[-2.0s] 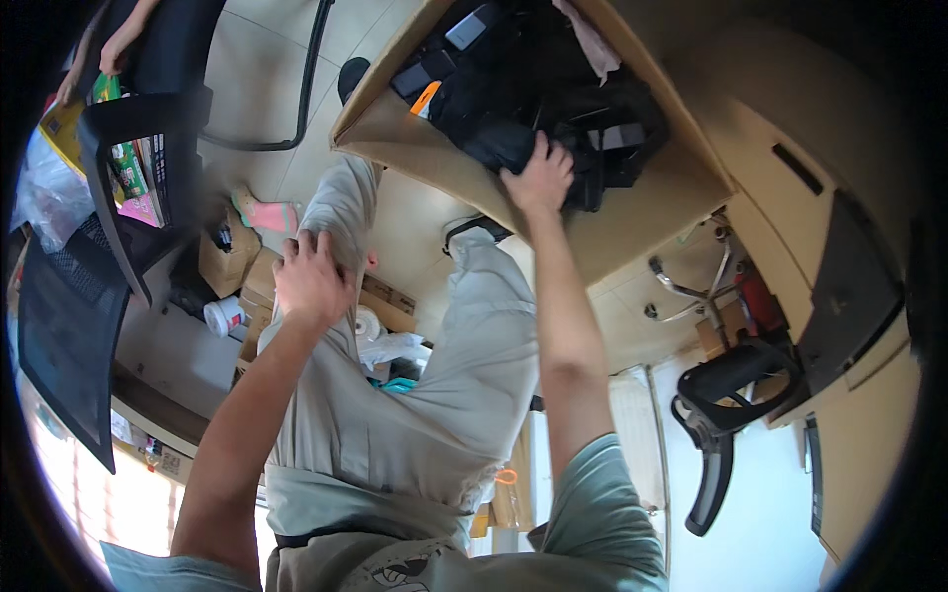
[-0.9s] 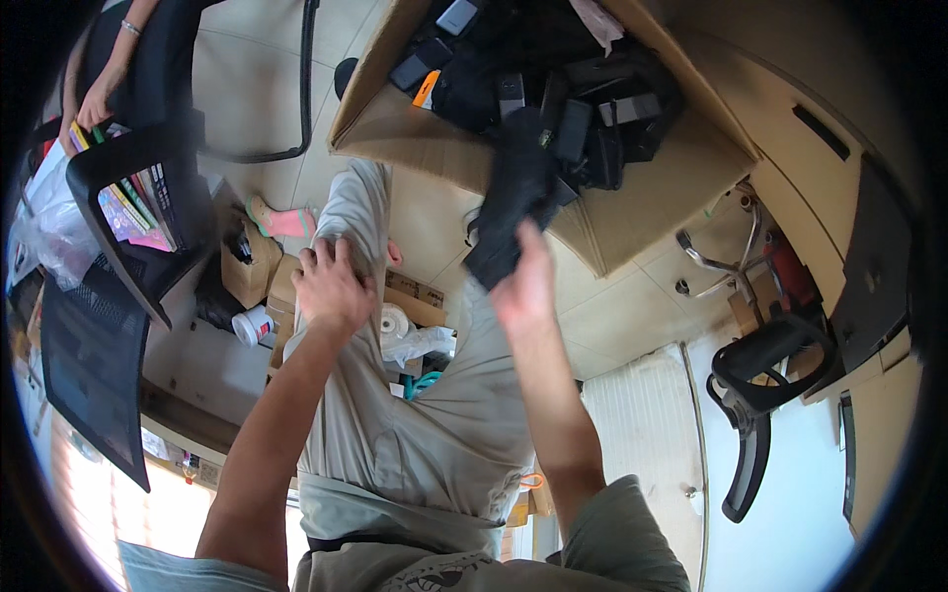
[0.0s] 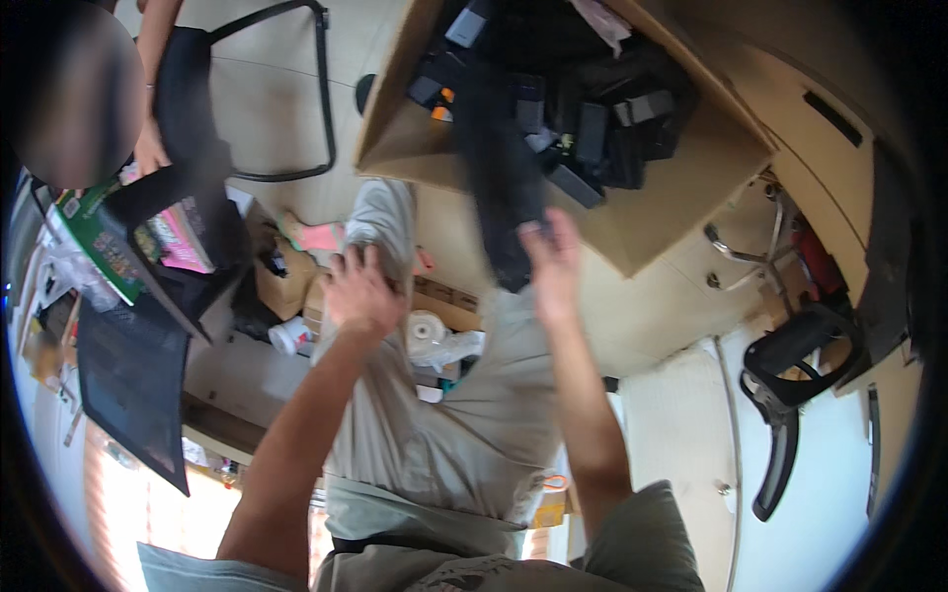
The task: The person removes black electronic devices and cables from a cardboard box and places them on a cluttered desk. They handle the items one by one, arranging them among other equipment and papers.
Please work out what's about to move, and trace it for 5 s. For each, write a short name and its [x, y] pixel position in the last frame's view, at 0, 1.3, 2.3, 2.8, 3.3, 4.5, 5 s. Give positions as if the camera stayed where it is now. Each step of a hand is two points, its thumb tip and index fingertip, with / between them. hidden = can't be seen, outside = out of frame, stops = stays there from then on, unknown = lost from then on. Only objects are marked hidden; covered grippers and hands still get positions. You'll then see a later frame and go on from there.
black fabric pouch: [496, 170] [464, 78] stops
gray power bank with display and cable: hidden [559, 140] [527, 179] [528, 196] [476, 269] [492, 256] [503, 251]
left hand: [392, 287]/[366, 251] [362, 284]/[350, 254] [370, 285]/[354, 251] [377, 279]/[364, 249] [501, 251]/[496, 259] [495, 276]/[474, 243] [510, 275]/[501, 233]
right hand: [532, 226]/[533, 213] [545, 155]/[577, 135] [521, 202]/[556, 157] [513, 218]/[548, 177] [557, 235]/[563, 217] [598, 139]/[606, 152] [585, 131]/[625, 138]

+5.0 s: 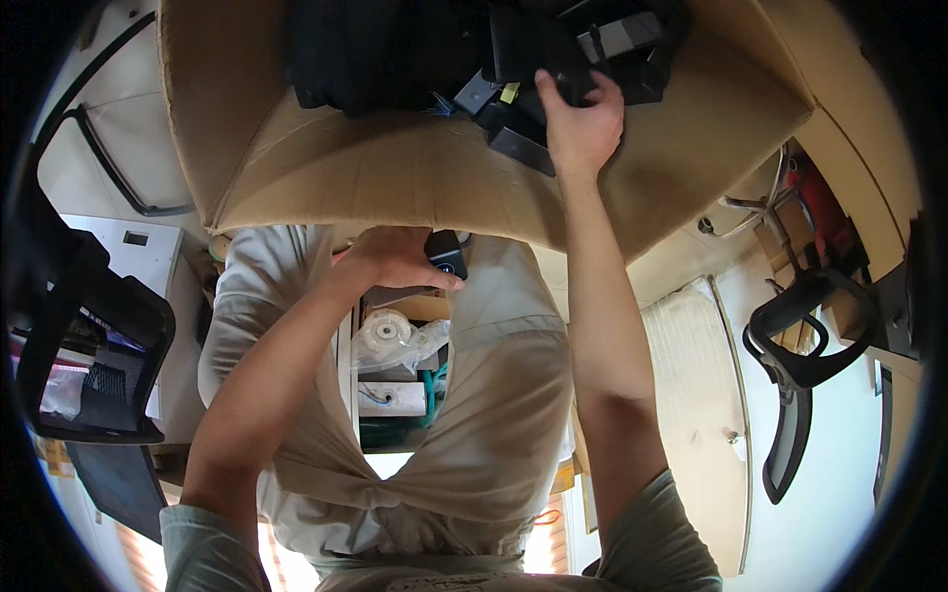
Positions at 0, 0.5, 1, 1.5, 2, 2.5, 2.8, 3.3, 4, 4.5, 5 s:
gray power bank with display and cable: [446, 255] [438, 269] [453, 264] [461, 284] hidden hidden hidden hidden hidden hidden [422, 237]
gray power bank with display and cable: [567, 71] [549, 44] [535, 49] [553, 251] [460, 418] [357, 533] [440, 520] [388, 396] [376, 270] [388, 248] [399, 242]
left hand: [456, 291]/[442, 227] [440, 298]/[413, 252] [478, 293]/[441, 257] [479, 321]/[473, 268] [468, 429]/[466, 391] [414, 420]/[457, 431] [433, 433]/[449, 441] [403, 384]/[419, 380] [363, 319]/[370, 310] [350, 287]/[364, 307] [401, 249]/[401, 274]
right hand: [539, 76]/[598, 80] [607, 47]/[595, 62] [568, 72]/[564, 87] [554, 268]/[531, 274] [478, 400]/[475, 392] [415, 505]/[414, 504] [433, 499]/[429, 507] [473, 444]/[461, 429] [503, 191]/[519, 183] [500, 167]/[510, 164] [393, 302]/[395, 299]

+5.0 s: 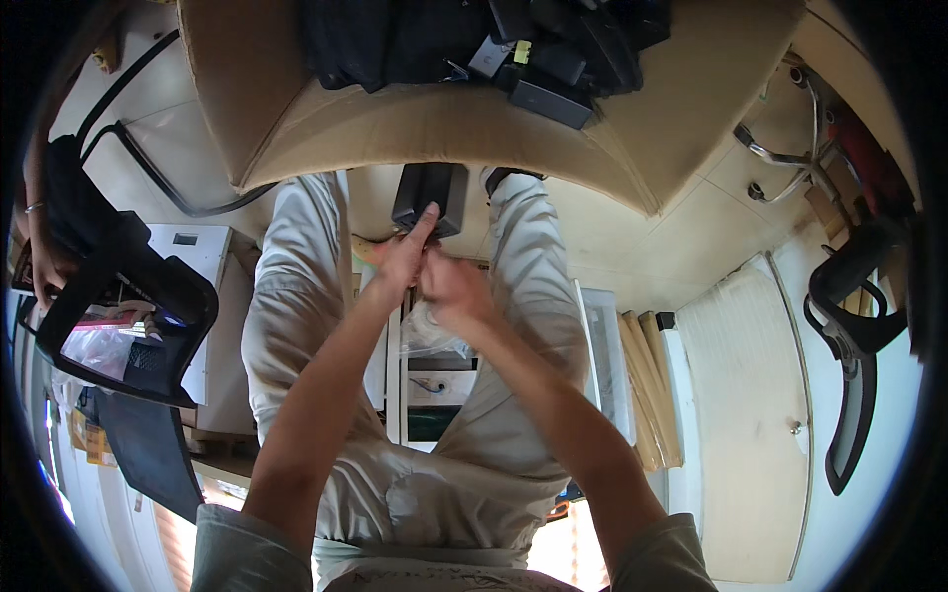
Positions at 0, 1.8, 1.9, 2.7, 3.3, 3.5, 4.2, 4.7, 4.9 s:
gray power bank with display and cable: [421, 195] [414, 227] [415, 230] [218, 472] [111, 507] [114, 489] [110, 494] hidden hidden
dark gray power bank with short cable: hidden [656, 94] [656, 124] [540, 485] [429, 514] [385, 488] hidden hidden hidden
dark gray power bank with short cable: hidden [598, 92] [594, 109] [447, 580] hidden hidden hidden hidden hidden
left hand: [432, 213]/[435, 240] [418, 297]/[410, 302] [423, 302]/[419, 309] [290, 513]/[330, 503] [159, 541]/[186, 537] [151, 520]/[179, 521] [135, 523]/[162, 528] unknown
right hand: [425, 265]/[429, 264] [642, 165]/[645, 162] [641, 195]/[642, 190] outside outside outside unknown

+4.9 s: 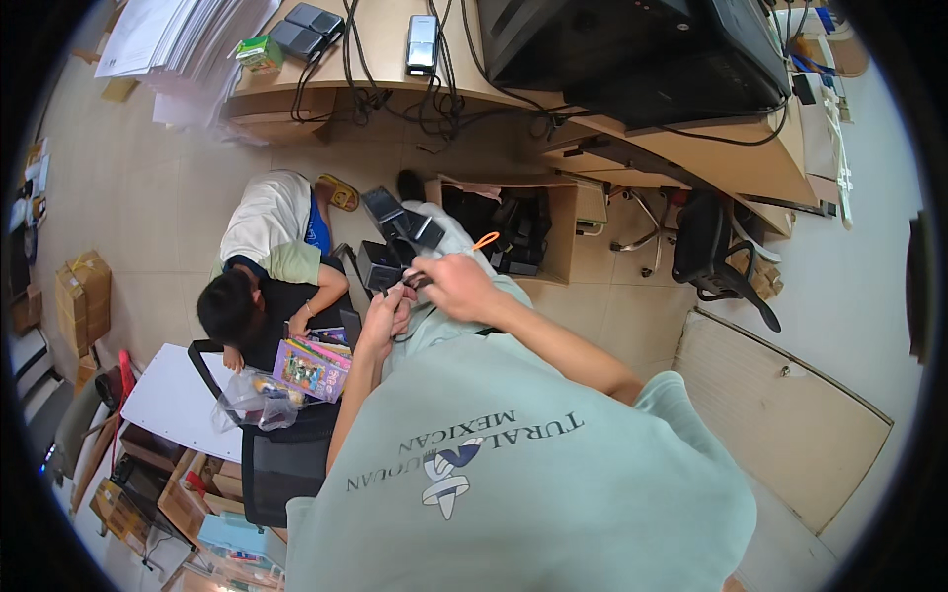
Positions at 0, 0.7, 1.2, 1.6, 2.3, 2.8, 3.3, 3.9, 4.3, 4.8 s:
gray power bank with display and cable: hidden hidden hidden hidden hidden hidden hidden [324, 134] [366, 164] [362, 165]
gray power bank with display and cable: [379, 268] [370, 205] [351, 111] [371, 91] [327, 69] [326, 127] [288, 126] [299, 143] [346, 166] [335, 165]
dark gray power bank with short cable: [419, 229] [421, 173] outside outside outside stops
dark gray power bank with short cable: [384, 210] [387, 97] [397, 0] [382, 3] [394, 10] stops
left hand: [397, 282]/[409, 300] [398, 223]/[416, 245] [392, 116]/[407, 143] [395, 110]/[400, 141] [362, 76]/[368, 107] [360, 128]/[368, 153] [317, 130]/[326, 149] [321, 154]/[326, 169] [364, 177]/[368, 194] [354, 177]/[360, 191]
right hand: [422, 283]/[420, 275] [426, 104]/[459, 135] outside outside outside [306, 66]/[312, 10] [336, 43]/[335, 17] [360, 39]/[343, 17] [352, 30]/[352, 13] [342, 31]/[345, 3]

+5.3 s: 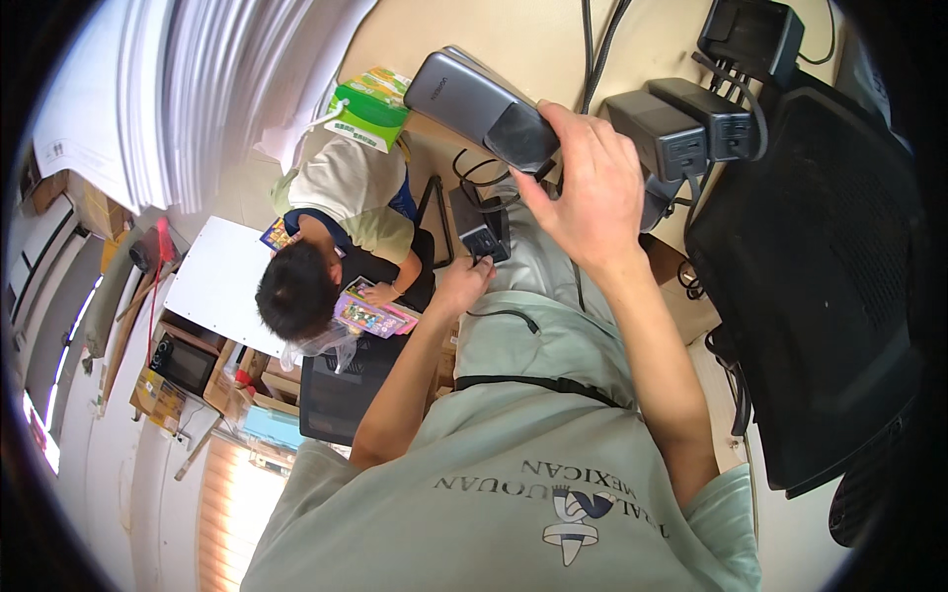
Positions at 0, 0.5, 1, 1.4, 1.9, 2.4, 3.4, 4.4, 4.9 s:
gray power bank with display and cable: [496, 223] [481, 238] [493, 245] [481, 255] [481, 268] [422, 204] [467, 252] [574, 148] [565, 125]
gray power bank with display and cable: [472, 223] [448, 225] [454, 228] [447, 242] [442, 258] [369, 208] [422, 237] [481, 101] [485, 80]
silver-gray power bank with glossy end: [481, 111] [466, 94] [510, 133] [505, 124] [463, 129] [499, 130] [558, 228] [693, 218] [708, 207]
silver-gray power bank with glossy end: [478, 94] [478, 94] [478, 94] [478, 94] [478, 94] [478, 94] [575, 199] [672, 212] [688, 196]
left hand: [491, 256]/[490, 278] [467, 267]/[468, 289] [469, 272]/[468, 294] [468, 281]/[470, 301] [458, 285]/[462, 302] [399, 251]/[411, 269] [438, 276]/[444, 297] [522, 123]/[525, 167] [526, 114]/[518, 162]
right hand: [532, 173]/[550, 106] [510, 126]/[505, 82] [532, 180]/[564, 134] [527, 189]/[567, 115] [522, 148]/[533, 104] [527, 157]/[569, 87] [572, 253]/[605, 206] [664, 245]/[721, 217] [674, 222]/[731, 225]

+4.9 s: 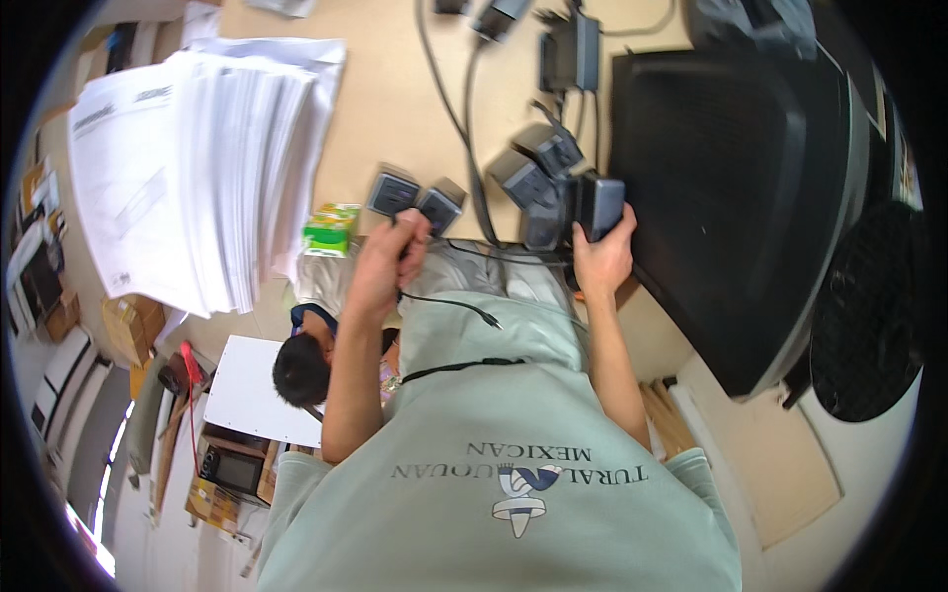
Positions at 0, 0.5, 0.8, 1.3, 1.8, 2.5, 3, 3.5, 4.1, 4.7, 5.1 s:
gray power bank with display and cable: [440, 206] [433, 205] [455, 219] [445, 182] [448, 178] [428, 153] [414, 122] [401, 137] [387, 153] stops
gray power bank with display and cable: [393, 192] [397, 188] [361, 159] [347, 94] stops
left hand: [414, 209]/[421, 238] [408, 199]/[428, 234] [378, 165]/[398, 209] [316, 112]/[354, 134] [469, 200]/[426, 158] [450, 168]/[411, 138] [441, 137]/[390, 114] [446, 104]/[430, 88] outside outside outside
right hand: [578, 229]/[627, 209] [454, 235]/[442, 178] [458, 239]/[463, 197] [452, 167]/[472, 145] [447, 146]/[466, 162] [509, 47]/[493, 54] [490, 20]/[471, 27] [455, 44]/[442, 48] [444, 25]/[434, 25] [449, 18]/[436, 19] [368, 101]/[393, 49]

